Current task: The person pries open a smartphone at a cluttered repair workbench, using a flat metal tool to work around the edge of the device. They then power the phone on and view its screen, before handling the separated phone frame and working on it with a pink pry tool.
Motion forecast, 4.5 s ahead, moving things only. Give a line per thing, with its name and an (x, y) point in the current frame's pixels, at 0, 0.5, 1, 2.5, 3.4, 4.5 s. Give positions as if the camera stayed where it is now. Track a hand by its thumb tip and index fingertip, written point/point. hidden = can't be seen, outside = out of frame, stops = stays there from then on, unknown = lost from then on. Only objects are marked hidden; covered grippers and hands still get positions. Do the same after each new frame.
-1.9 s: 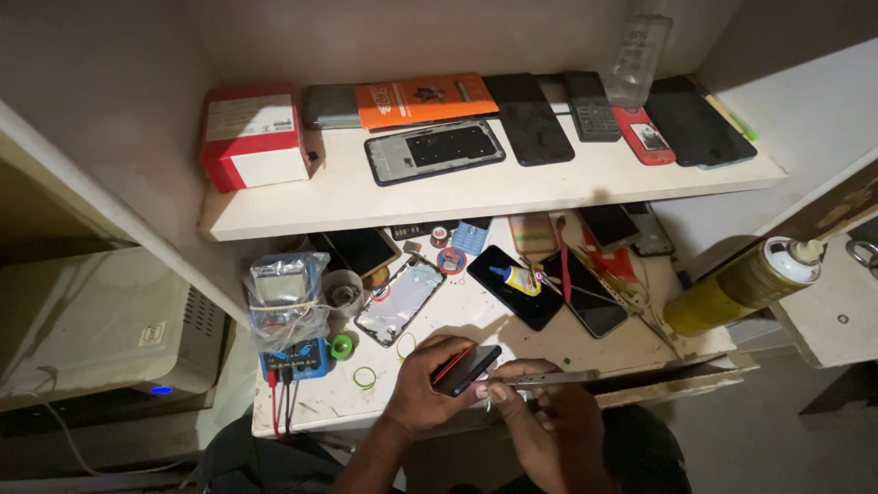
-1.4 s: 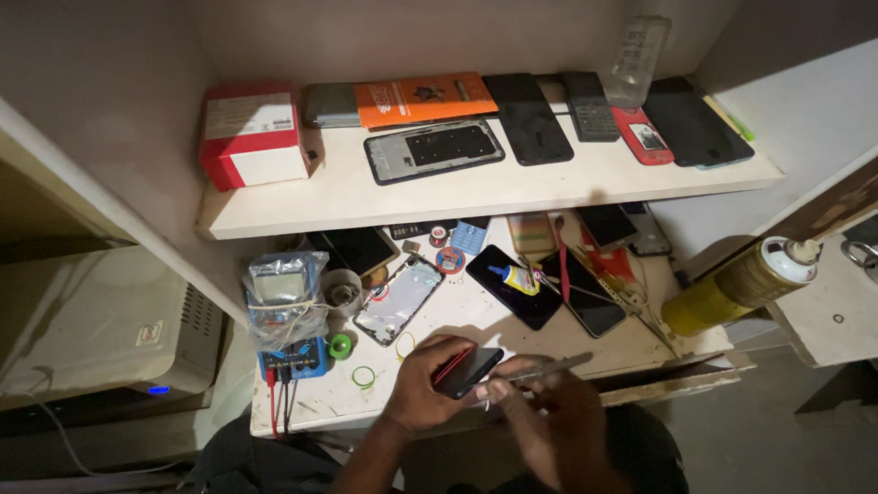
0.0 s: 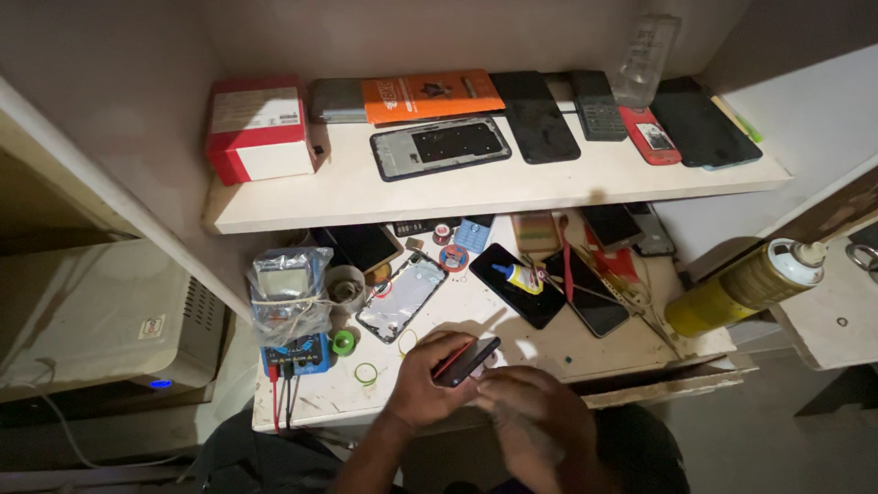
smartphone with working screen: (466, 361) (467, 363) (466, 364) (466, 363) (463, 360) (411, 327)
flat metal tweezers: (545, 362) (547, 361) (548, 360) hidden (539, 371) (559, 347)
left hand: (478, 385)/(473, 337) (475, 382)/(473, 338) (486, 388)/(474, 343) (489, 402)/(472, 345) (484, 385)/(473, 341) (386, 318)/(440, 320)
right hand: (487, 398)/(480, 382) (488, 397)/(481, 386) (510, 377)/(510, 359) (484, 387)/(475, 371) (493, 382)/(493, 375) (524, 354)/(522, 343)

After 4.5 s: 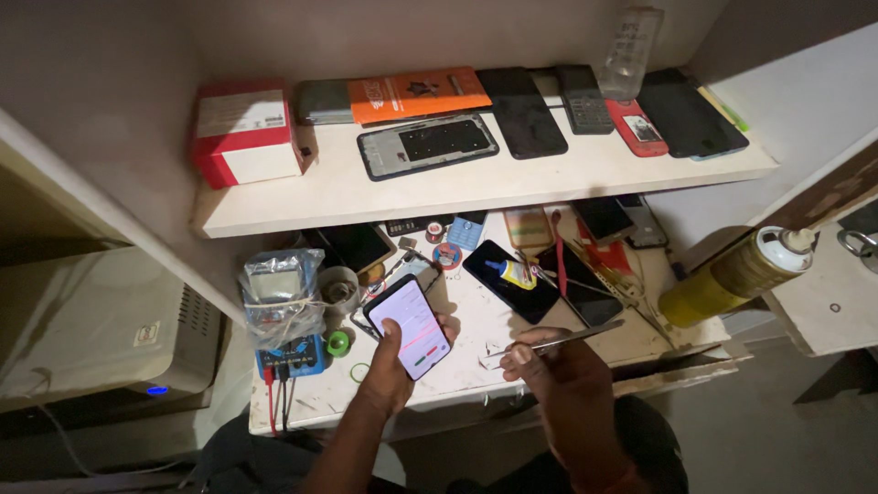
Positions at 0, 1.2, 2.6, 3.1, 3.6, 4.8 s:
smartphone with working screen: (407, 327) (427, 335) (458, 348) (458, 344) (455, 348) (433, 350)
flat metal tweezers: (554, 342) (525, 339) (550, 305) (538, 310) (524, 300) (487, 345)
left hand: (382, 318)/(437, 318) (365, 327)/(439, 303) (405, 338)/(444, 334) (412, 340)/(447, 328) (411, 334)/(454, 330) (405, 334)/(456, 338)
right hand: (519, 349)/(518, 339) (486, 365)/(499, 366) (513, 334)/(513, 313) (498, 341)/(495, 314) (494, 333)/(499, 321) (534, 280)/(545, 282)

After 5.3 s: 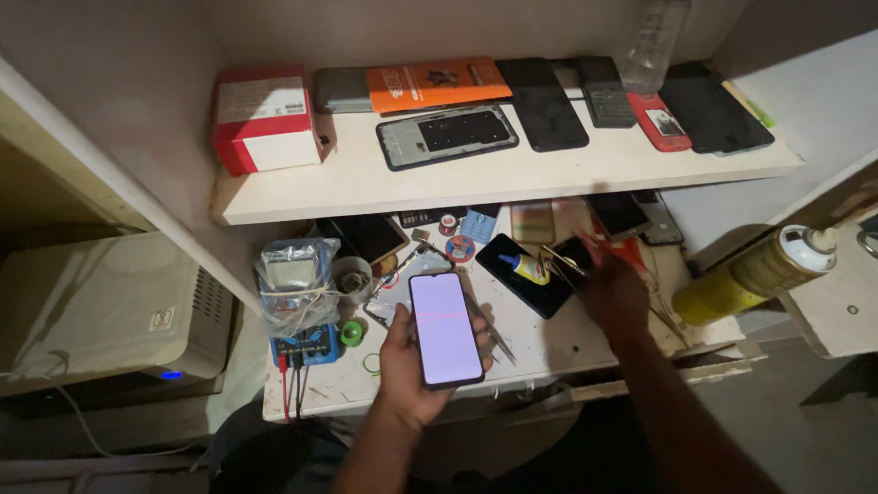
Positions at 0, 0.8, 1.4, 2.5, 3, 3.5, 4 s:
smartphone with working screen: (446, 328) (440, 307) (435, 309) (424, 310) (320, 369) (174, 435) hidden
pink toothbrush: (595, 247) (500, 351) (492, 354) (539, 323) (483, 308) (479, 294) (475, 300)
left hand: (399, 301)/(461, 300) (408, 302)/(439, 275) (402, 297)/(432, 276) (384, 302)/(427, 280) (263, 379)/(315, 330) (1, 411)/(191, 323) outside
right hand: (591, 261)/(598, 255) (524, 384)/(508, 390) (515, 374)/(505, 397) (544, 352)/(533, 377) (492, 316)/(493, 315) (487, 308)/(496, 301) (486, 310)/(501, 313)

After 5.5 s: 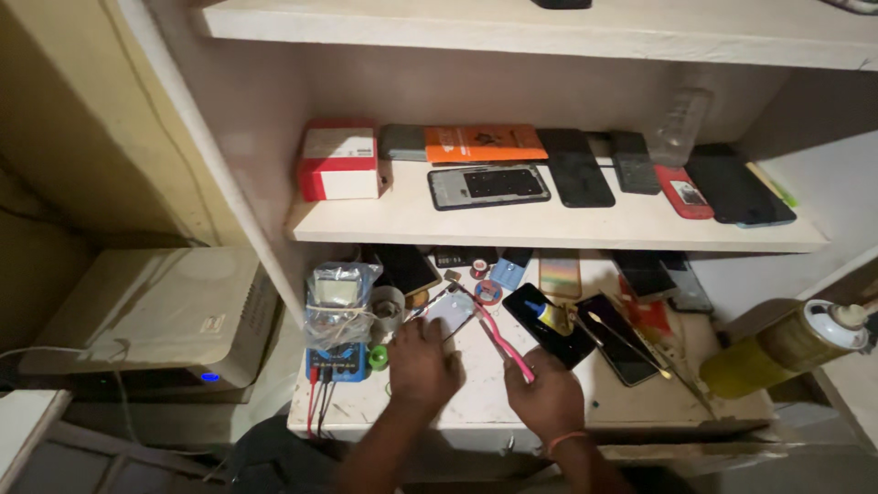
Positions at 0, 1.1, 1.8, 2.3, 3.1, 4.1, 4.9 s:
separated phone frame: (446, 314) (454, 312) (436, 362) stops
left hand: (456, 354)/(438, 321) (472, 334)/(427, 327) (401, 324)/(461, 343) (399, 324)/(463, 347) (393, 318)/(460, 346) (394, 311)/(460, 339) (385, 313)/(458, 342)

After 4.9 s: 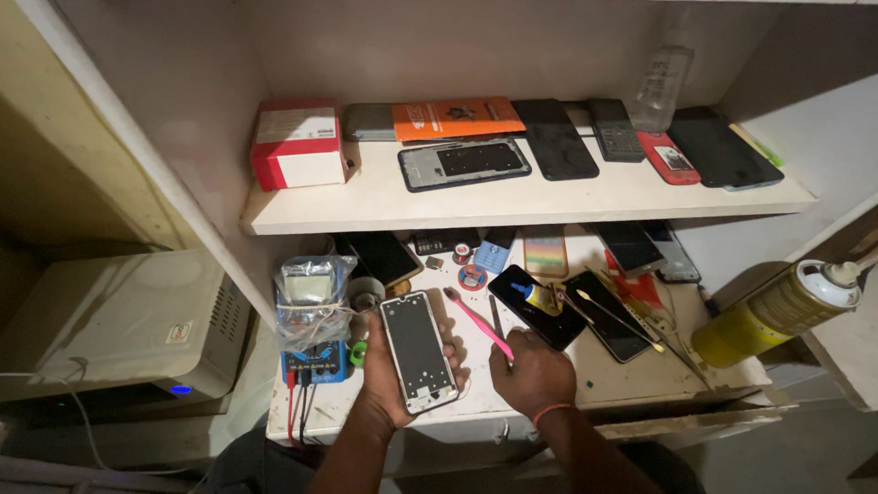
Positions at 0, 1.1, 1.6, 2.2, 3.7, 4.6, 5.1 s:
separated phone frame: (418, 351) (420, 354) (419, 353) (418, 352) (448, 345) stops
left hand: (366, 308)/(444, 331) (369, 310)/(447, 338) (369, 309)/(446, 336) (382, 316)/(455, 325) (637, 422)/(647, 373) (454, 342)/(404, 315) (434, 327)/(437, 328)

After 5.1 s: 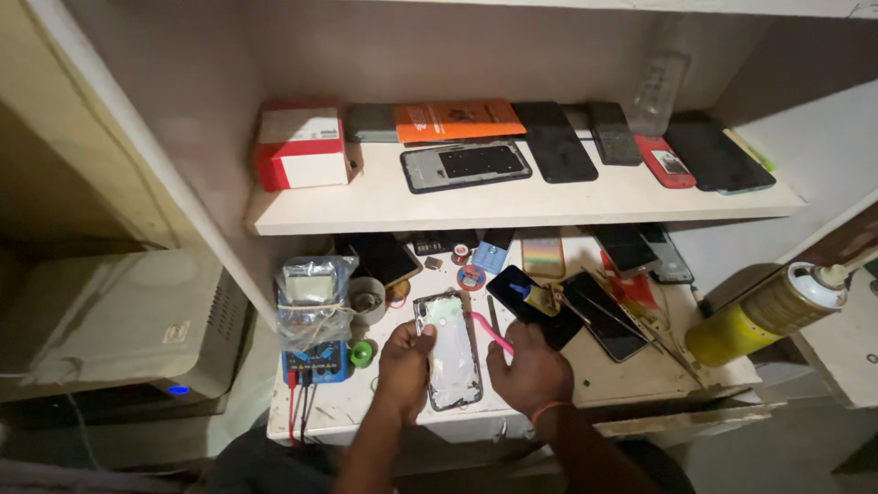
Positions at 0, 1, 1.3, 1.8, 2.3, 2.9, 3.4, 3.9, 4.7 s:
left hand: (432, 327)/(434, 328) (421, 320)/(429, 322) (416, 328)/(426, 323) (416, 327)/(425, 340) (419, 329)/(426, 318) (430, 334)/(438, 330) (434, 357)/(444, 346) (438, 356)/(439, 356) (431, 341)/(443, 338)
right hand: (494, 347)/(508, 341) (460, 387)/(486, 321) (455, 389)/(486, 325) (448, 392)/(485, 320) (450, 393)/(477, 325) (457, 392)/(482, 327) (466, 384)/(477, 336) (460, 389)/(474, 338) (450, 393)/(477, 335)

